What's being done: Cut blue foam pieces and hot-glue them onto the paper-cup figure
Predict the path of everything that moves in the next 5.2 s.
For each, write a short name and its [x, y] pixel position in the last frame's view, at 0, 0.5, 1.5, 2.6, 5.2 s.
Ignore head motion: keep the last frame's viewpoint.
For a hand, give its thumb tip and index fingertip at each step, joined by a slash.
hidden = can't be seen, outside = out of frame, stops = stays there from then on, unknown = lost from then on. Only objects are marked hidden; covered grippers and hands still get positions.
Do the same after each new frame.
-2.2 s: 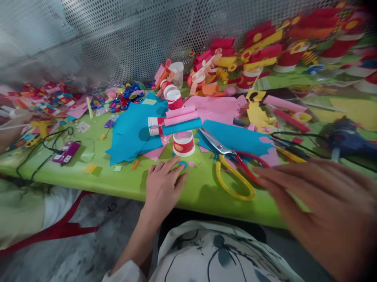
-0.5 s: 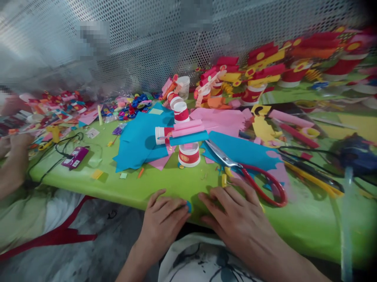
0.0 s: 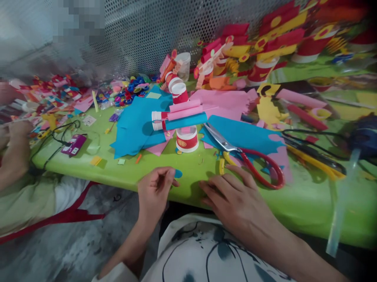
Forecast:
small blue foam circle: [177, 174] [174, 162] [262, 155] [269, 148] [262, 143]
small pink foam circle: hidden hidden [263, 153] [270, 151] [260, 145]
left hand: [174, 170]/[175, 173] [170, 158]/[168, 162] [274, 149]/[261, 155] [267, 146]/[255, 139] [277, 138]/[254, 150]
right hand: [206, 192]/[203, 189] [213, 190]/[209, 195] [266, 162]/[266, 154] [291, 150]/[276, 154] [262, 141]/[258, 155]

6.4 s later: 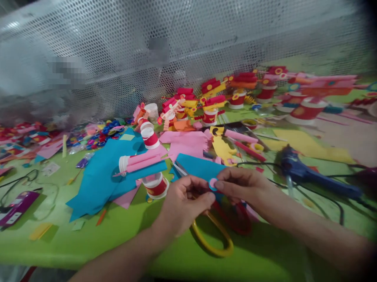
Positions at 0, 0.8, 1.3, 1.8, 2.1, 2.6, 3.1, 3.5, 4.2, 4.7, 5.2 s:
small blue foam circle: [213, 185] [211, 186] [212, 188] [209, 184] [209, 182] [216, 192] [221, 197] [219, 199] [228, 177] [229, 172] [230, 177]
small pink foam circle: [214, 183] [210, 185] [211, 189] [208, 183] [208, 181] [214, 192] [220, 197] [219, 199] [227, 175] [228, 171] [230, 176]
dark blue hot glue gun: [299, 169] [299, 169] [299, 169] [299, 169] [299, 169] [302, 173] [299, 169] [345, 145] outside [326, 190] [306, 181]
left hand: [222, 196]/[210, 189] [217, 184]/[209, 191] [221, 188]/[210, 193] [214, 180]/[206, 187] [212, 182]/[206, 186] [221, 189]/[212, 200] [227, 195]/[218, 202] [225, 201]/[216, 204] [235, 175]/[225, 186] [229, 169]/[228, 176] [231, 173]/[228, 176]
right hand: [213, 184]/[218, 190] [212, 194]/[217, 194] [211, 195]/[218, 197] [216, 185]/[217, 188] [371, 139]/[354, 148] [341, 189]/[329, 182] [326, 180]/[312, 170] [354, 159]/[348, 152] outside/[331, 208] [321, 205]/[339, 250] [301, 195]/[306, 227]

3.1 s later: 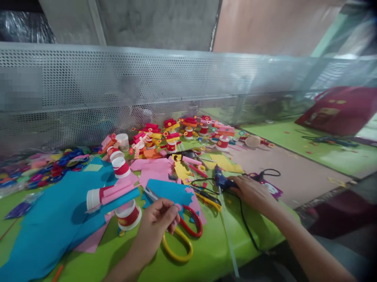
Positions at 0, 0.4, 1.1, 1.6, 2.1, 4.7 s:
small blue foam circle: [178, 208] [177, 209] [181, 192] [182, 189] [183, 192] [180, 193]
small pink foam circle: [178, 208] [177, 209] [180, 191] [182, 188] [183, 191] [180, 192]
dark blue hot glue gun: [223, 180] [233, 165] [240, 185] [221, 190] [218, 187] [232, 218]
left hand: [181, 204]/[178, 213] [179, 208]/[176, 214] [183, 190]/[180, 199] [181, 187]/[182, 191] [182, 189]/[182, 192] [180, 193]/[179, 192]
right hand: [233, 185]/[228, 180] [236, 172]/[235, 168] [238, 198]/[225, 200] [219, 198]/[230, 221] [216, 196]/[222, 215] [225, 226]/[220, 210]

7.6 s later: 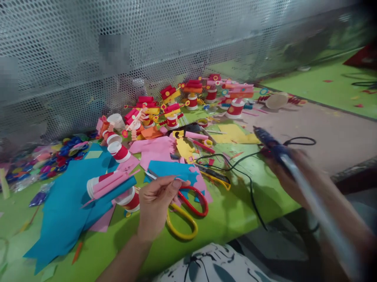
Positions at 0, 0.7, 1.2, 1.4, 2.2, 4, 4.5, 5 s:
small blue foam circle: [180, 181] [181, 177] [184, 180] [184, 181] [183, 179] [186, 177] [187, 176] [184, 176]
small pink foam circle: [179, 180] [180, 175] [184, 178] [184, 180] [182, 179] [186, 179] [187, 176] [184, 176]
dark blue hot glue gun: [263, 157] [235, 154] [231, 157] [231, 157] [231, 157] [231, 157] [231, 157] [237, 157]
left hand: [178, 182]/[178, 179] [179, 176]/[182, 177] [185, 180]/[185, 184] [185, 181]/[185, 184] [184, 178]/[181, 182] [185, 180]/[183, 183] [185, 178]/[185, 179] [184, 178]/[182, 182]

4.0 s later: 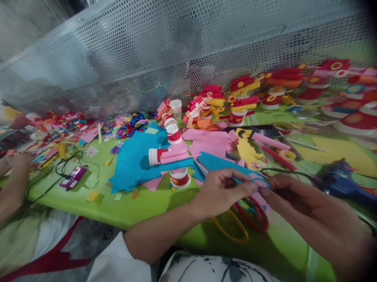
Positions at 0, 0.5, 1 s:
dark blue hot glue gun: [343, 185] [343, 185] [371, 191]
left hand: [275, 184]/[254, 187] [266, 183]/[255, 183] [261, 182]/[252, 186]

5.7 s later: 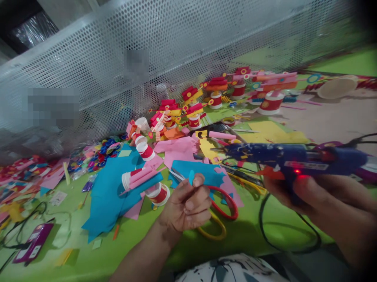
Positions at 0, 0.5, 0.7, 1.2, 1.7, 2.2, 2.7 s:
small blue foam circle: [191, 178] [199, 177] [204, 180] [205, 173] [204, 174] [200, 171] [178, 166]
small pink foam circle: hidden [202, 177] [205, 180] [204, 171] [203, 173] [200, 171] [178, 166]
dark blue hot glue gun: [295, 159] [296, 155] [296, 154] [278, 159] [267, 200] stops
left hand: [194, 182]/[195, 187] [201, 179]/[202, 186] [204, 181]/[205, 188] [205, 171]/[202, 181] [201, 174]/[201, 182] [198, 174]/[200, 177] [218, 212]/[205, 197]

